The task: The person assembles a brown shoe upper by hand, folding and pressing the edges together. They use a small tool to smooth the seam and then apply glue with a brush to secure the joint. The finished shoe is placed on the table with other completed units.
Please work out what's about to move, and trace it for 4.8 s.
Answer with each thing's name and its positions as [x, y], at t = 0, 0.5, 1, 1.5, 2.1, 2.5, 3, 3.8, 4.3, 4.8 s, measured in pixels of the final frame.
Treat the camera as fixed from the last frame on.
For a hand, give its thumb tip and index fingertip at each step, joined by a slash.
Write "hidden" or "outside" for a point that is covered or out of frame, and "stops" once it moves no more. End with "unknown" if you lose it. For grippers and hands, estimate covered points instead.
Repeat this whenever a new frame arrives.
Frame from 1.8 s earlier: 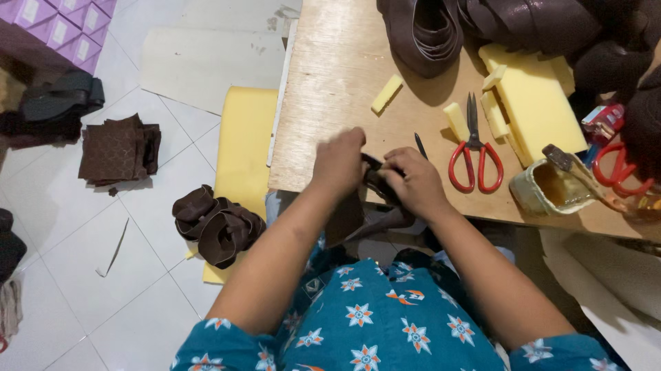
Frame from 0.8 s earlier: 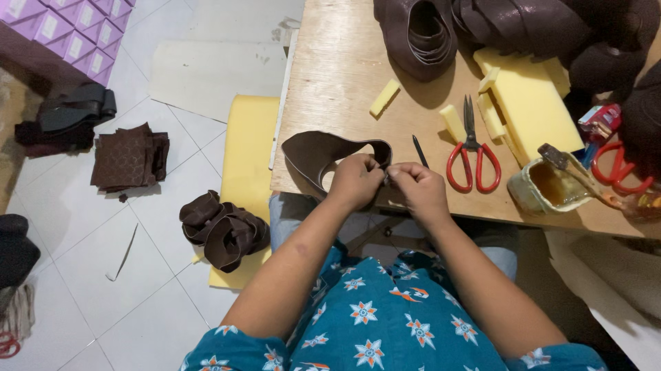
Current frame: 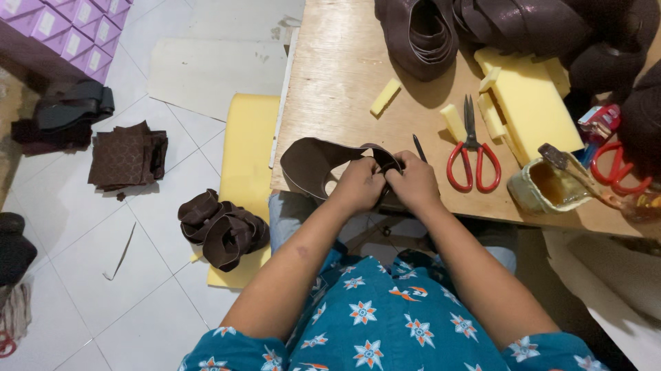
thin black pen-like tool: [420, 149] [417, 142] [430, 146] [402, 171] [406, 170] [416, 168] [404, 184] [414, 171] [413, 177] [414, 183]
left hand: [382, 174]/[377, 177] [374, 170]/[368, 170] [372, 168]/[368, 164] [373, 168]/[368, 167] [374, 166]/[369, 165] stops
right hand: [391, 171]/[395, 159] [410, 156]/[417, 150] [431, 144]/[433, 139] [395, 174]/[393, 165] [400, 174]/[399, 167] [409, 174]/[409, 169] [401, 191]/[399, 181] [408, 177]/[407, 171] [410, 184]/[408, 175] [411, 185]/[408, 178]

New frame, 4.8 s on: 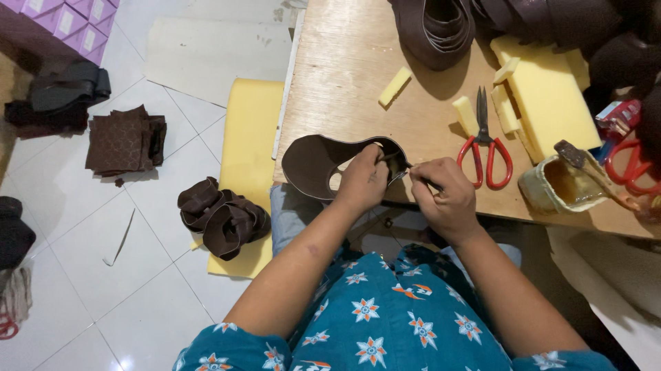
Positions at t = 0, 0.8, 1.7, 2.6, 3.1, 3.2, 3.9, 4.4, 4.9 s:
brown leather shoe upper: [326, 161] [326, 162] [327, 168] [353, 134] [356, 127] [356, 127] [360, 130] [364, 129] [365, 128]
thin black pen-like tool: [424, 180] [435, 176] [438, 178] [453, 169] [443, 150] stops
left hand: [385, 163]/[380, 157] [385, 165]/[379, 162] [387, 175]/[385, 162] [391, 179]/[394, 173] [388, 182]/[396, 170] [387, 182]/[394, 170] [403, 190]/[389, 180] [397, 178]/[393, 179] [398, 182]/[390, 182]
right hand: [418, 180]/[416, 172] [425, 184]/[421, 177] [417, 180]/[417, 174] [439, 163]/[465, 141] [428, 188]/[412, 169] [425, 186]/[410, 169] [411, 188]/[409, 174] stops

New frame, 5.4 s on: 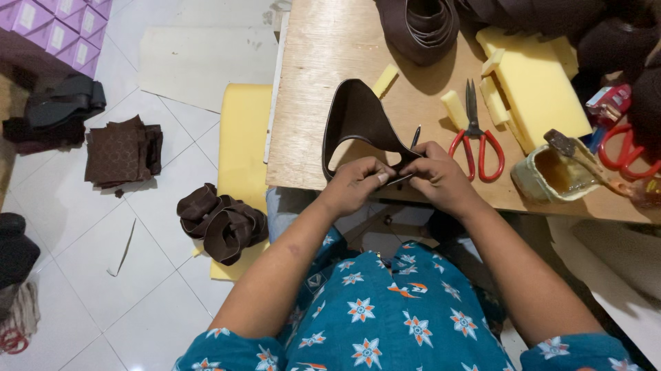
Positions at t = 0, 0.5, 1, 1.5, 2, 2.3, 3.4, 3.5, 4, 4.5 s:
brown leather shoe upper: [359, 128] [355, 127] [386, 99] [402, 151] [383, 86] [377, 78] [377, 90] [377, 92] [369, 77] [361, 69]
red-handled scissors: [475, 134] [475, 134] [475, 134] [475, 134] [472, 133] [463, 136] [398, 180] [398, 180] [399, 178] [399, 185]
left hand: [384, 177]/[383, 180] [378, 170]/[372, 174] [378, 158]/[365, 137] [376, 153]/[364, 122] [354, 120]/[353, 109] [349, 109]/[349, 95] [355, 117]/[338, 87] [358, 118]/[339, 86] [346, 105]/[346, 89] [337, 104]/[339, 93]
right hand: [408, 182]/[403, 173] [408, 189]/[403, 176] [415, 167]/[412, 153] [423, 175]/[424, 168] [456, 153]/[486, 135] [462, 156]/[473, 145] [395, 194]/[395, 197] [396, 193]/[394, 192] [396, 193]/[392, 191] [401, 205]/[398, 202]

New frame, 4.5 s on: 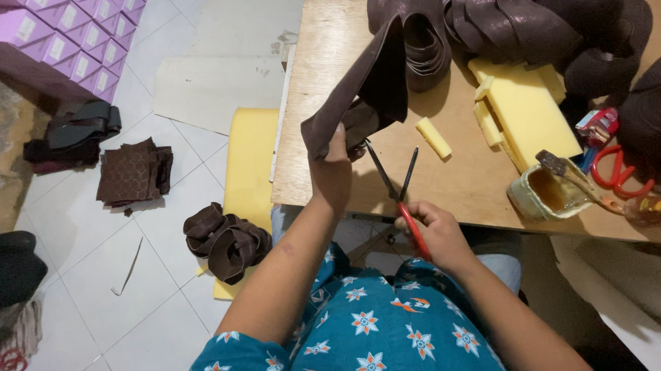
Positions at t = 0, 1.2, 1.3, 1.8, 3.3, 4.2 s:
brown leather shoe upper: [362, 95] [418, 136] [423, 132] [425, 134] [369, 226] [367, 236]
thin black pen-like tool: [408, 175] [406, 185] [408, 184] [401, 188] [411, 158] [411, 158]
red-handled scissors: [400, 203] [469, 174] stops
left hand: [339, 126]/[341, 117] [369, 161]/[365, 146] [373, 162]/[372, 150] [378, 174]/[372, 154] [372, 187]/[376, 167] [357, 196]/[358, 185]
right hand: [402, 223]/[399, 220] [398, 181]/[398, 169] [402, 182]/[400, 169] [403, 192]/[401, 180] [398, 185]/[382, 179] [387, 198]/[378, 180]

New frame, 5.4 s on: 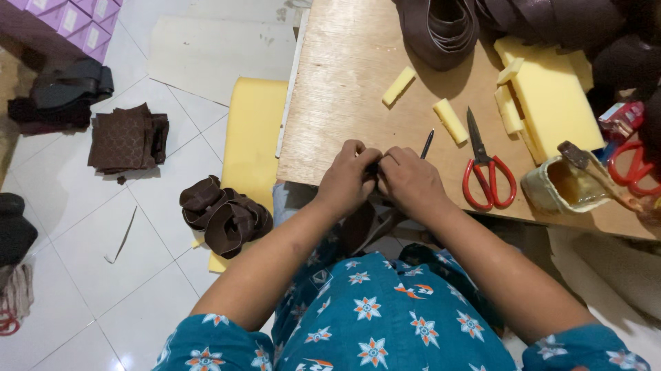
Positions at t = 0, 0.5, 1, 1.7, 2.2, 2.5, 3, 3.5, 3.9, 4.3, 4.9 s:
left hand: [371, 179]/[377, 156] [372, 181]/[375, 161] [374, 179]/[378, 164] [368, 172]/[377, 163] [382, 185]/[382, 172] [381, 180]/[386, 169] [385, 177]/[388, 171] [384, 170]/[385, 155] [364, 163]/[362, 153] [369, 172]/[368, 158] [371, 168]/[369, 158]
right hand: [380, 176]/[384, 168] [392, 180]/[391, 163] [387, 186]/[386, 170] [394, 181]/[391, 166] [393, 188]/[390, 172] [394, 180]/[402, 154] [399, 176]/[400, 168] [394, 177]/[394, 168] [386, 176]/[390, 167] [381, 175]/[385, 165] [381, 172]/[386, 162]

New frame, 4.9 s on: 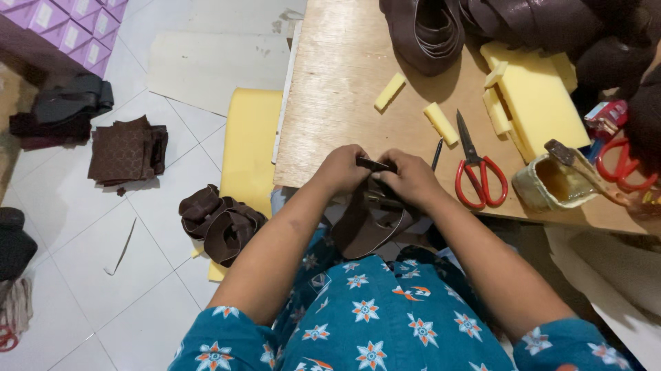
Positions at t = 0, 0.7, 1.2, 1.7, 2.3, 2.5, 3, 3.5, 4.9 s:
brown leather shoe upper: [370, 210] [369, 214] [367, 204] [327, 171] [326, 169] [329, 168] [327, 174] [327, 181] [332, 160]
left hand: [366, 172]/[364, 163] [369, 173]/[371, 165] [374, 165]/[368, 149] [391, 165]/[379, 165] [388, 176]/[386, 180] [386, 176]/[385, 179] [395, 179]/[388, 172] [387, 173]/[383, 171] [395, 167]/[388, 161]
right hand: [376, 176]/[381, 166] [381, 180]/[391, 169] [392, 181]/[390, 171] [392, 180]/[405, 164] [397, 172]/[399, 171] [400, 178]/[401, 166] [400, 172]/[401, 166] [399, 174]/[397, 166] [408, 172]/[406, 164]

